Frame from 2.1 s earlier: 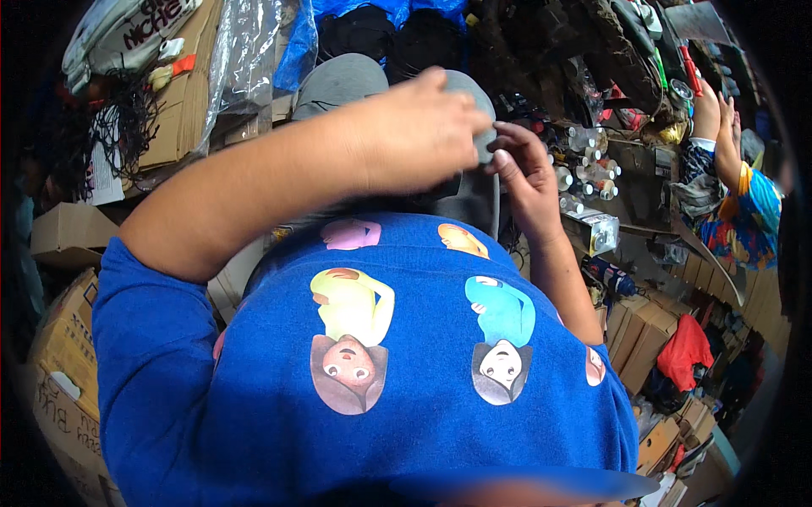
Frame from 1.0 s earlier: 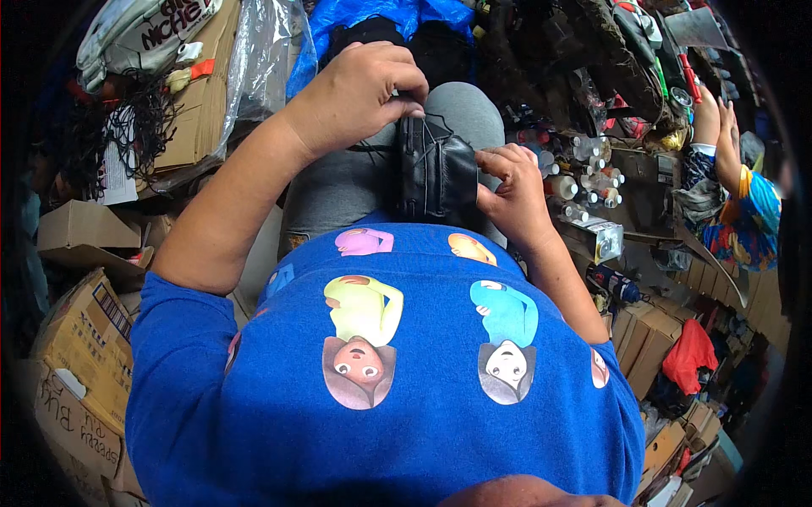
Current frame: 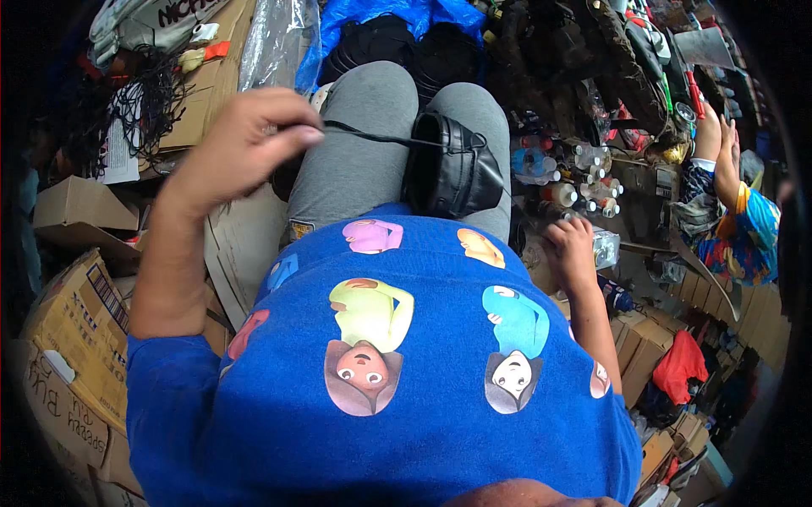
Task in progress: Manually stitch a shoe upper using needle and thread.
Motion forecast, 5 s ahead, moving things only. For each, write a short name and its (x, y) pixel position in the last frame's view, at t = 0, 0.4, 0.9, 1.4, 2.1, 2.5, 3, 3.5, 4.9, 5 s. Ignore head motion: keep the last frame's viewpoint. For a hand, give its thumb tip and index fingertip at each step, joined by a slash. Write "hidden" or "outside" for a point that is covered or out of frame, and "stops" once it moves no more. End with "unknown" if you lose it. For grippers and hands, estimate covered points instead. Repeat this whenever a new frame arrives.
thin black thread with needles: (438, 146) (324, 96) (385, 108) (456, 143) (465, 142) (468, 142) (435, 119) (502, 163) (521, 170) (525, 183)
left hand: (307, 140)/(310, 132) (168, 93)/(187, 65) (362, 103)/(379, 79) (427, 137)/(433, 136) (432, 141)/(430, 145) (443, 152)/(450, 137) (448, 182)/(455, 176) (447, 196)/(430, 204) (455, 139)/(445, 150) (477, 99)/(452, 89)
right hand: (543, 240)/(547, 235) (646, 171)/(636, 165) (565, 183)/(579, 160) (488, 189)/(490, 173) (484, 194)/(482, 169) (477, 178)/(476, 163) (473, 188)/(469, 166) (500, 206)/(496, 195) (639, 195)/(631, 177) (612, 212)/(607, 188)

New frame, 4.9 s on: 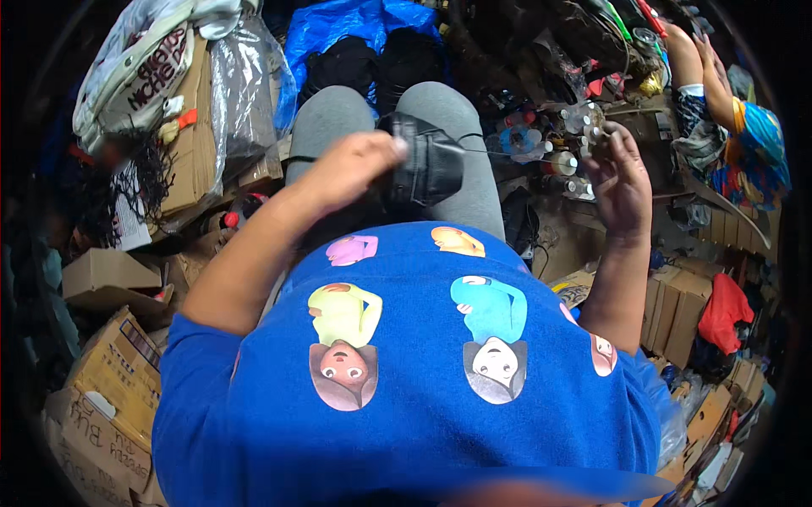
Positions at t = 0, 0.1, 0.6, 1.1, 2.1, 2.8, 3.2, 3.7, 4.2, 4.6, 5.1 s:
black leather shoe upper: (425, 161) (416, 166) (416, 166) (416, 166) (366, 155) (409, 148) stops
thin black thread with needles: (488, 150) (496, 161) (502, 140) (552, 148) (304, 79) (445, 78) (524, 87) (457, 33) (319, 114) (469, 114) (478, 142)
left hand: (406, 139)/(403, 152) (411, 94)/(390, 93) (600, 133)/(584, 120) (537, 145)/(518, 145) outside/(194, 7) outside (490, 78)/(495, 85) outside (202, 59)/(206, 66) outside (441, 165)/(422, 140)
right hand: (617, 137)/(604, 121) (595, 164)/(584, 141) (528, 156)/(514, 142) (583, 153)/(572, 138) (486, 133)/(484, 176) (477, 57)/(441, 39) (556, 73)/(548, 55) (529, 37)/(500, 25) (531, 147)/(526, 172) (591, 145)/(580, 141) (562, 95)/(574, 94)

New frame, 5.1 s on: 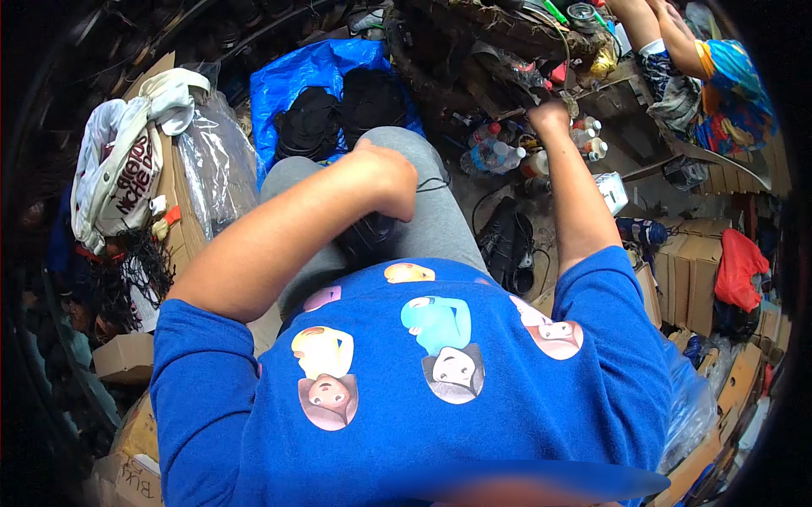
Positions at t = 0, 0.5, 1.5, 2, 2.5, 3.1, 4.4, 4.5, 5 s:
black leather shoe upper: (370, 231) (370, 231) (370, 231) (370, 231) (370, 231) (370, 231) (370, 129) (351, 136) (330, 248)
thin black thread with needles: (434, 181) (426, 168) (526, 63) (316, 71) (154, 280) hidden hidden hidden hidden
blue-handled scissors: hidden hidden (435, 185) (481, 147) (543, 107) (535, 116) hidden hidden hidden
black lacing cord with needles: (304, 228) (304, 228) (304, 228) (304, 228) (304, 228) (304, 228) (304, 228) (442, 88) (441, 94)
left hand: (402, 214)/(382, 192) (429, 148)/(375, 139) (506, 65)/(485, 74) (291, 99)/(281, 86) (154, 275)/(141, 270) (291, 228)/(296, 222) (333, 204)/(325, 179) (302, 212)/(293, 185) (275, 257)/(275, 225)
right hand: (521, 98)/(535, 91) (517, 96)/(530, 98) (455, 234)/(453, 178) (489, 180)/(486, 154) (545, 127)/(542, 130) (529, 125)/(544, 122) (436, 63)/(404, 74) (481, 50)/(436, 52) (608, 60)/(534, 39)

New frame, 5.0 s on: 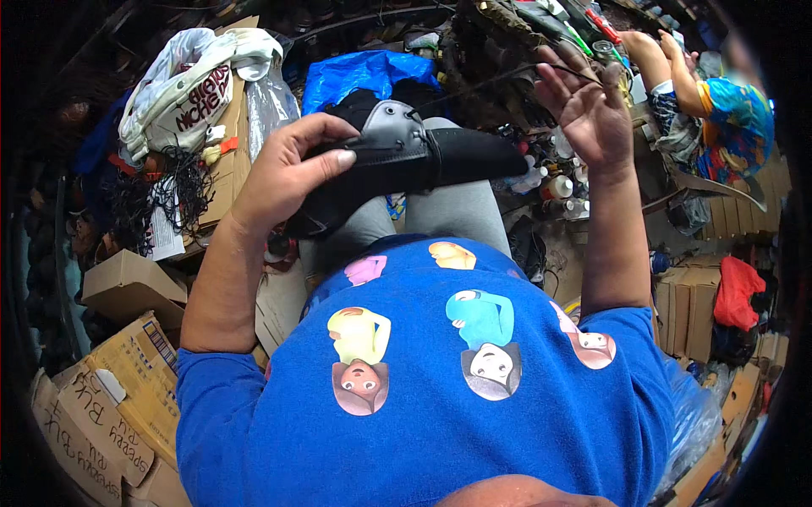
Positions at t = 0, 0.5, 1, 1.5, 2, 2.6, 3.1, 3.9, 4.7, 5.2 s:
black leather shoe upper: (400, 162) (347, 94) (218, 145) (408, 165) (422, 167) (444, 114) (421, 148) (419, 160) (415, 143) (412, 160)
black lacing cord with needles: (495, 80) (398, 72) (425, 119) (450, 166) (462, 182) (466, 187) (470, 191) hidden (449, 220) (391, 203)
left hand: (349, 161)/(355, 137) (280, 76)/(281, 61) (219, 95)/(213, 77) (430, 239)/(424, 222) (414, 118)/(406, 116) (447, 164)/(439, 139) (416, 221)/(420, 152) (421, 219)/(411, 175) (428, 231)/(420, 217) (333, 372)/(339, 342)
right hand: (613, 68)/(563, 53) (452, 106)/(425, 121) (665, 125)/(658, 123) (687, 233)/(686, 240) (508, 164)/(506, 128) (459, 149)/(461, 144) (436, 141)/(452, 150) (427, 150)/(434, 144) (441, 204)/(449, 197) (419, 204)/(421, 191)

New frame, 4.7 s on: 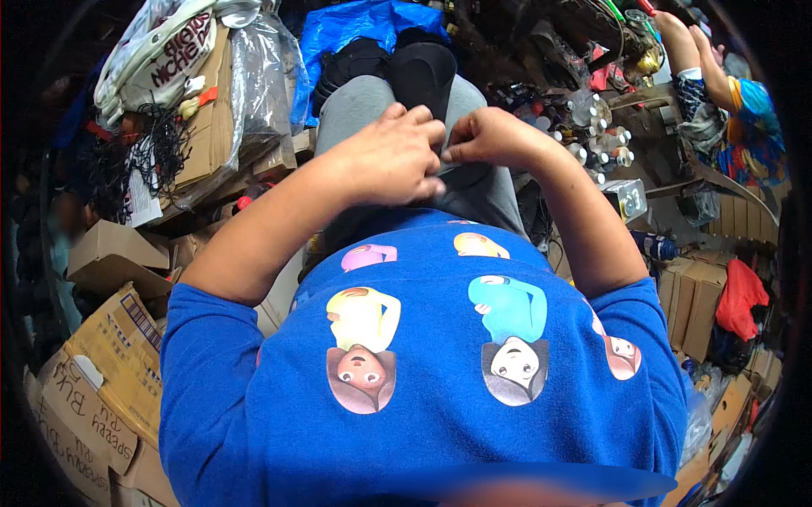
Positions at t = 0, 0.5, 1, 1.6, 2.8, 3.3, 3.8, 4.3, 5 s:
black leather shoe upper: (421, 89) (417, 106) (418, 126) (418, 126) (418, 126) (406, 129) (409, 129) (409, 132) (411, 136)
black lacing cord with needles: (457, 177) (389, 151) (391, 217) (422, 136) (414, 143) (426, 131) (426, 130) (416, 128) (412, 126)
left hand: (432, 188)/(424, 172) (296, 397)/(305, 352) unknown
right hand: (448, 159)/(457, 152) (423, 157)/(427, 142) unknown

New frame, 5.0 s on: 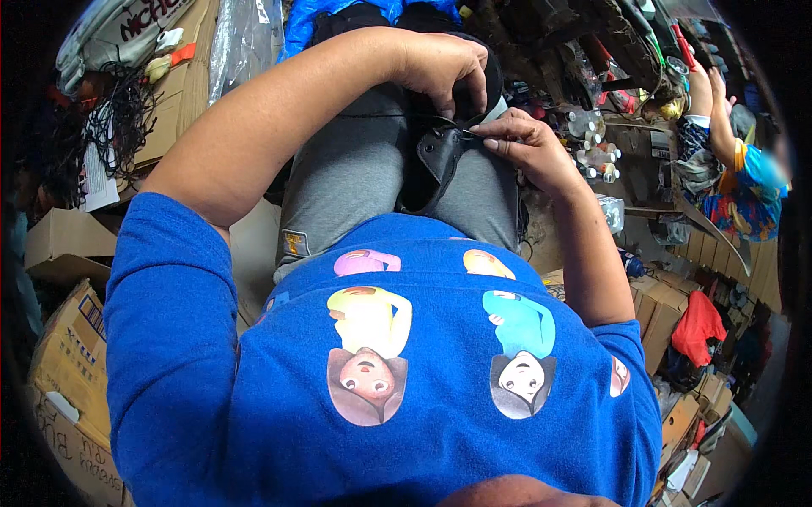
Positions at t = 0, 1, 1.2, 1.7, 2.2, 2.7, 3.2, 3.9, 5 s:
black leather shoe upper: (440, 137) (446, 112) (444, 113) (445, 110) (450, 110) (450, 116) (449, 113) (434, 123) (434, 121)
black lacing cord with needles: (438, 122) (451, 129) (450, 131) (446, 134) (449, 136) (448, 140) (441, 139) (410, 117) (437, 129)
left hand: (437, 114)/(478, 109) (432, 152)/(425, 127) (429, 150)/(423, 130) (426, 146)/(430, 130) (429, 152)/(419, 140) (426, 157)/(420, 146) (433, 153)/(422, 141) (368, 132)/(375, 117) (401, 136)/(422, 129)
right hand: (485, 146)/(471, 131) (484, 147)/(469, 131) (482, 147)/(466, 132) (475, 147)/(462, 130) (486, 141)/(469, 127) (487, 151)/(475, 142) (460, 144)/(463, 135) (472, 170)/(450, 144) (478, 159)/(466, 134)

